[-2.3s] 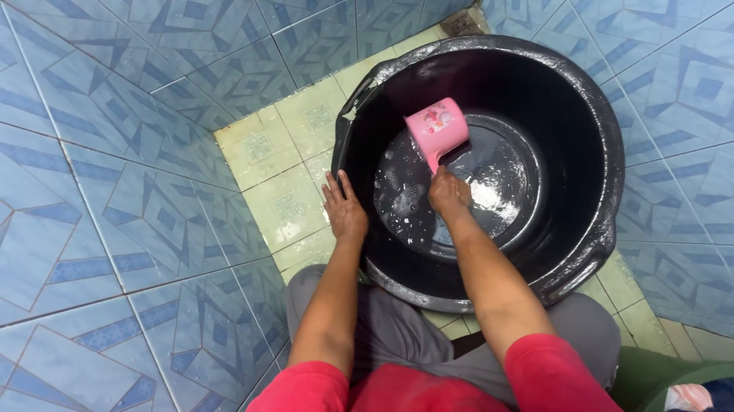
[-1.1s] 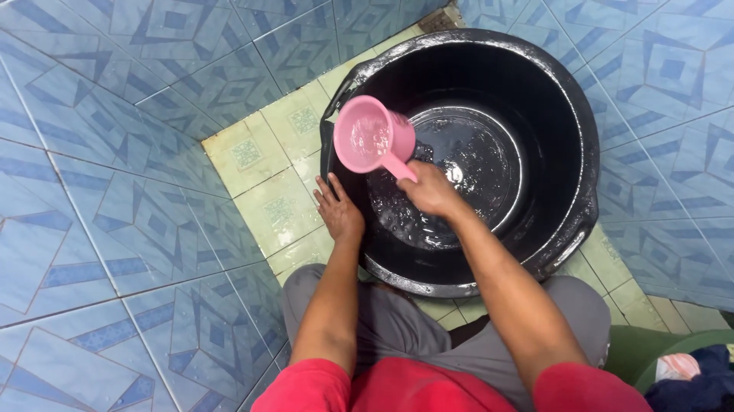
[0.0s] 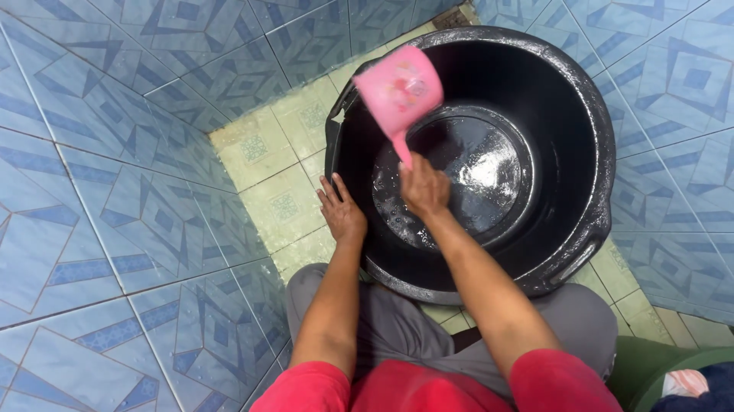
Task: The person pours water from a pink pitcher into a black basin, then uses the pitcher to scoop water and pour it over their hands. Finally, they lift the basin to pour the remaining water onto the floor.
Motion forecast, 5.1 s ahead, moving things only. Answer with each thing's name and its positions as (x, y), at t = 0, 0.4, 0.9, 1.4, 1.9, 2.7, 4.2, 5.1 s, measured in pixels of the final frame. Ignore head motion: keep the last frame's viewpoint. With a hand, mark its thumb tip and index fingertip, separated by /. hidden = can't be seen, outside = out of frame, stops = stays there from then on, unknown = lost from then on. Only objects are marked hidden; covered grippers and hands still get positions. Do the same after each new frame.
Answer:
pink plastic pitcher with handle: (399, 92) (439, 125) (400, 176) (399, 204) (360, 118) (418, 102) (400, 169) (401, 104)
right hand: (403, 164)/(410, 155) (433, 178)/(442, 179) (419, 217)/(426, 214) (430, 223)/(431, 236) (367, 178)/(377, 173) (414, 167)/(422, 168) (425, 207)/(427, 218) (415, 181)/(425, 180)

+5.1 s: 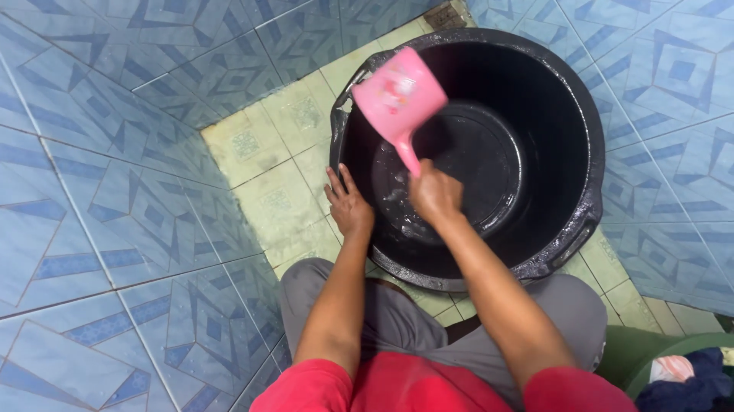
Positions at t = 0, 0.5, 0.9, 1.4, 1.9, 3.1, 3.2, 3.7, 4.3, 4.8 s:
pink plastic pitcher with handle: (399, 96) (521, 155) (515, 173) (587, 153) (541, 182) (469, 169) (467, 173) (455, 172) (462, 178) (519, 206)
large black plastic basin: (467, 159) (466, 165) (463, 157) (463, 131) (410, 111) (365, 87) (365, 85) (362, 73) (353, 71) (385, 87)
left hand: (358, 204)/(338, 160) (363, 186)/(331, 162) (392, 217)/(377, 219) (384, 155)/(368, 156) (402, 154)/(393, 159) (469, 166)/(455, 144) (467, 165)/(453, 129) (444, 197)/(432, 127) (431, 176)/(416, 139) (431, 188)/(403, 169)
right hand: (413, 174)/(424, 172) (492, 221)/(503, 223) (489, 229)/(498, 228) (508, 206)/(512, 210) (480, 203)/(480, 204) (427, 195)/(420, 190) (429, 192)/(418, 192) (421, 197)/(415, 199) (429, 191)/(421, 188) (474, 202)/(471, 198)

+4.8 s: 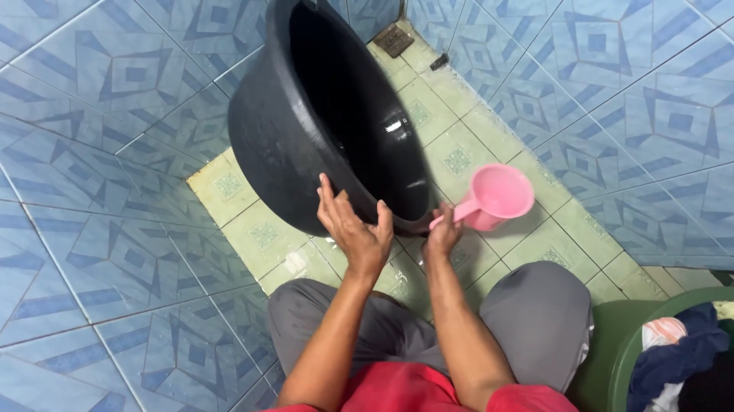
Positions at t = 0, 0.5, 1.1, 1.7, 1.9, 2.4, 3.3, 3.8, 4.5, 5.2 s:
pink plastic pitcher with handle: (498, 198) (503, 142) (454, 120) (447, 119) (446, 127) (492, 101) (485, 97) (471, 108) (421, 129) (519, 79)
large black plastic basin: (330, 119) (355, 130) (357, 129) (357, 131) (356, 131) (367, 132) (404, 127) (422, 132) (371, 141) (424, 139)
left hand: (380, 203)/(349, 191) (341, 225)/(300, 217) (425, 221)/(408, 195) (424, 215)/(412, 207) (423, 216)/(409, 210) (409, 218)/(391, 226) (388, 215)/(372, 224) (401, 212)/(378, 222) (387, 207)/(372, 227) (482, 171)/(469, 151)
right hand: (453, 204)/(451, 200) (451, 175)/(449, 168) (428, 189)/(435, 182) (428, 191)/(445, 170) (430, 192)/(450, 174) (447, 170)/(470, 154) (473, 173)/(482, 154) (480, 173)/(483, 155) (442, 180)/(440, 164) (521, 174)/(526, 152)

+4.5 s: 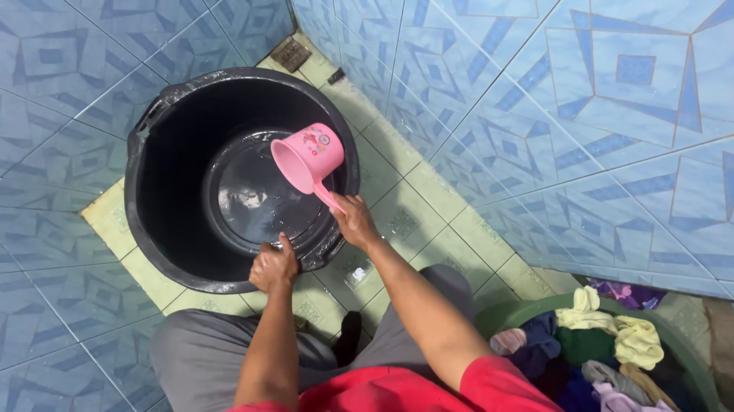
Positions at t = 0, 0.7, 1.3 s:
pink plastic pitcher with handle: (309, 158) (378, 119) outside
large black plastic basin: (242, 180) (267, 190) (267, 190)
left hand: (283, 233)/(272, 251) (355, 203)/(342, 185) (622, 230)/(657, 182)
right hand: (331, 206)/(331, 191) (387, 207)/(390, 187) (689, 190)/(733, 171)

